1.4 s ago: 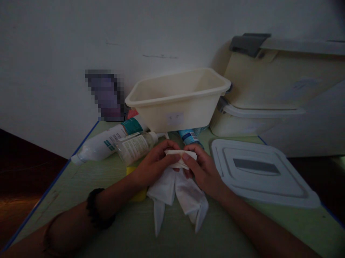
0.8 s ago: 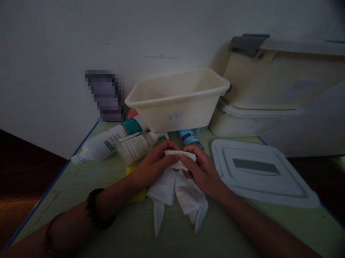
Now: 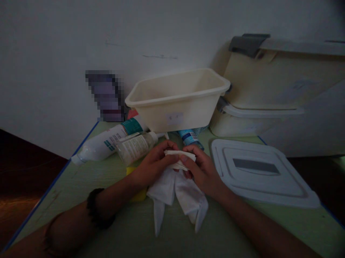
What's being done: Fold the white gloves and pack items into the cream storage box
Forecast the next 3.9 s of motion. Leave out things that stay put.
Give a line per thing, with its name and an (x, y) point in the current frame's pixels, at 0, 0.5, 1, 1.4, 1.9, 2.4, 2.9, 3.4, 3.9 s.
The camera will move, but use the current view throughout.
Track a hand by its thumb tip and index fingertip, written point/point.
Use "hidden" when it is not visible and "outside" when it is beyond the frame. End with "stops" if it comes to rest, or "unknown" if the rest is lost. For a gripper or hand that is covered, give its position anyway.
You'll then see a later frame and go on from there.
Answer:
folded white glove: (180, 158) (182, 150) (182, 150) (180, 148) (182, 147) (181, 149) (184, 117) (201, 85) (202, 127)
left hand: (182, 155)/(178, 154) (177, 150)/(177, 145) (177, 152)/(176, 146) (178, 152)/(173, 146) (181, 151)/(175, 145) (180, 153)/(176, 148) (181, 126)/(180, 122) (136, 84)/(136, 94) (137, 94)/(132, 93)
right hand: (180, 156)/(181, 159) (184, 153)/(183, 149) (182, 153)/(184, 147) (185, 149)/(183, 153) (186, 149)/(185, 154) (184, 154)/(183, 148) (187, 128)/(183, 120) (203, 87)/(202, 84) (213, 124)/(216, 129)

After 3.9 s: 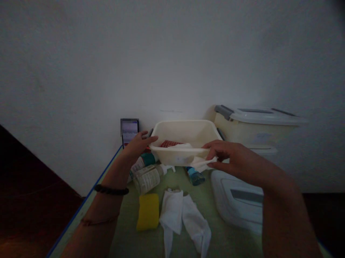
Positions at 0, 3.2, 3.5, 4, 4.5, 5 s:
folded white glove: (202, 163) (193, 148) (193, 142) (196, 139) (193, 141) (195, 145)
right hand: (209, 162)/(210, 165) (200, 147)/(200, 148) (198, 142)/(198, 144) (202, 138)/(200, 138) (202, 143)/(198, 139) (201, 141)/(200, 144)

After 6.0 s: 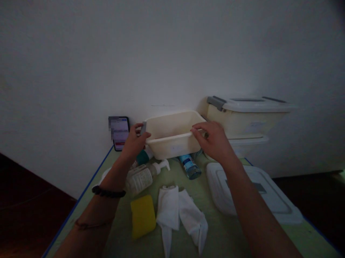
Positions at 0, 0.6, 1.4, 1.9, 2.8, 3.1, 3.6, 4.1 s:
white box lid with gray handle: (257, 189) (257, 189) (257, 189) (246, 192) (246, 195) (204, 173) (169, 142) (172, 123)
left hand: (150, 134)/(143, 125) (150, 136)/(146, 126) (160, 135)/(163, 136) (162, 136)/(164, 137) (163, 136)/(165, 137) (155, 119)/(172, 142) (153, 149)/(160, 142) (148, 139)/(147, 129)
right hand: (194, 130)/(191, 131) (199, 130)/(195, 130) (230, 171)/(224, 167) (239, 187)/(228, 180) (242, 191)/(230, 183) (209, 170)/(201, 162) (186, 145)/(181, 134) (205, 120)/(237, 81)

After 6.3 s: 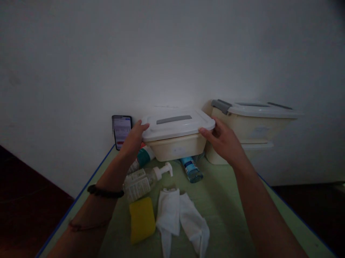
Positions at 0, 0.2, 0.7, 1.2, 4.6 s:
cream storage box: (177, 145) (177, 145) (177, 145) (176, 146) (185, 166)
white box lid with gray handle: (176, 123) (176, 123) (176, 125) (174, 126) (187, 139)

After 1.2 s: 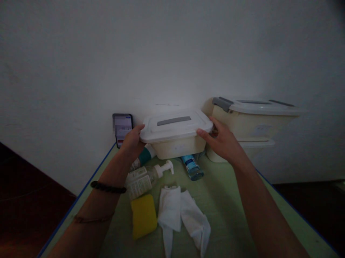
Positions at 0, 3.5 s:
cream storage box: (177, 144) (186, 165)
white box lid with gray handle: (175, 124) (188, 136)
right hand: (197, 130)/(204, 117) (222, 136)/(218, 144)

